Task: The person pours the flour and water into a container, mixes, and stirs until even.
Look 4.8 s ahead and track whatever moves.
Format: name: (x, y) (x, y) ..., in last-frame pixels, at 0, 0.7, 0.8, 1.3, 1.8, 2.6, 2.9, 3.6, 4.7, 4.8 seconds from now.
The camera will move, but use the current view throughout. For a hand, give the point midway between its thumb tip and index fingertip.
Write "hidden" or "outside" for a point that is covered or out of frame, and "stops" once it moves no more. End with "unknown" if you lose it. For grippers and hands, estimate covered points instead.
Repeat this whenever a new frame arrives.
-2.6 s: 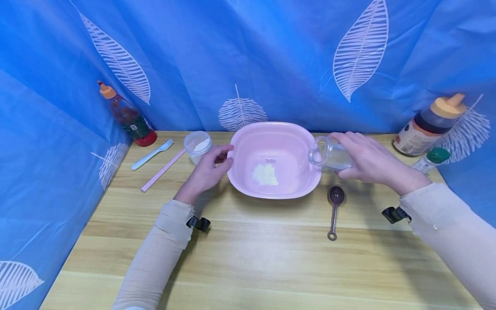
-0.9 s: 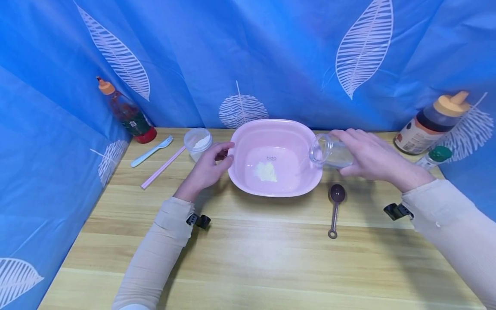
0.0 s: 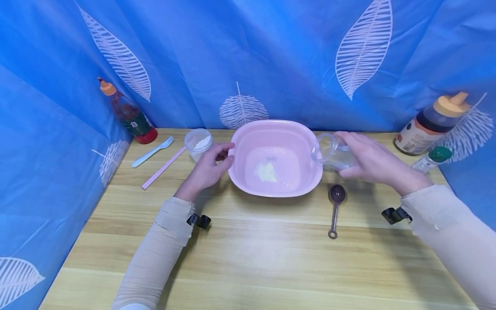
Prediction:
clear plastic cup: (336, 152) (340, 151) (344, 148) (367, 140) (381, 139) stops
right hand: (338, 153) (342, 152) (344, 149) (363, 133) (379, 126) (385, 130) (385, 129) (390, 132) (377, 181) (369, 188)

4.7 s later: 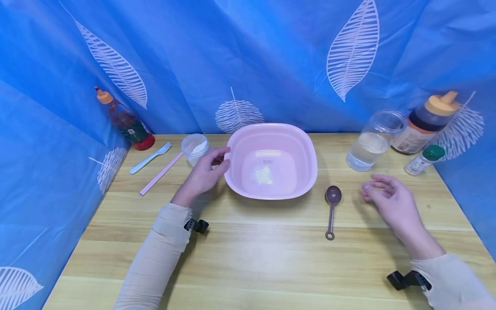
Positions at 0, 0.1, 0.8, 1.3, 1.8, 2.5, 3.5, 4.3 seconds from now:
brown plastic spoon: (332, 206) (332, 206) (332, 206) (332, 206) (334, 199) (342, 182) (308, 163) (296, 170)
right hand: (371, 181) (364, 188) (340, 213) (330, 221) (338, 212) (350, 195) (329, 167) (312, 163)

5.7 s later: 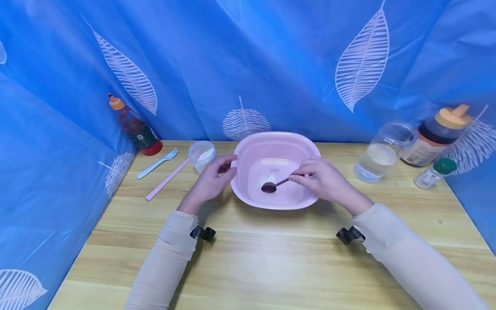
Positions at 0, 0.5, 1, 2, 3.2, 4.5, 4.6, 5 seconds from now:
brown plastic spoon: (279, 183) (286, 170) (283, 169) (281, 180) (277, 182) (286, 173) (290, 173) (283, 181)
right hand: (292, 180) (297, 169) (292, 171) (295, 181) (291, 183) (296, 174) (301, 173) (296, 180)

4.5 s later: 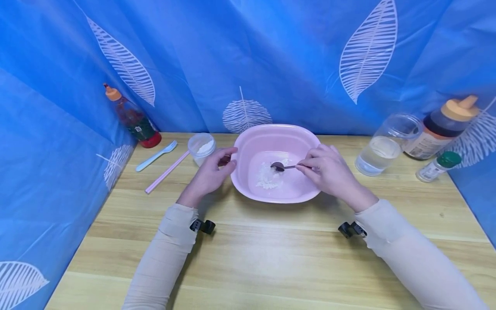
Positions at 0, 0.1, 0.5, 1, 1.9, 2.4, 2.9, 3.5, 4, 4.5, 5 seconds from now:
brown plastic spoon: (287, 167) (292, 167) (284, 175) (287, 166) (281, 173) (296, 166) (283, 173) (298, 167) (284, 167) (295, 168) (293, 169)
right hand: (298, 168) (303, 167) (297, 174) (299, 167) (295, 172) (306, 166) (296, 172) (308, 166) (296, 166) (306, 165) (305, 165)

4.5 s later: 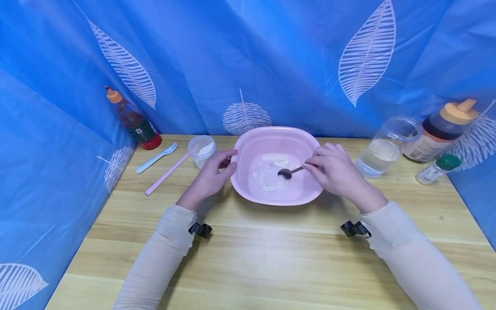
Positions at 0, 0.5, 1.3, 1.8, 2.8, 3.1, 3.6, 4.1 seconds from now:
brown plastic spoon: (295, 171) (293, 171) (288, 170) (284, 179) (286, 172) (282, 181) (292, 176) (292, 172)
right hand: (305, 167) (304, 167) (299, 167) (296, 174) (297, 170) (295, 176) (302, 172) (302, 169)

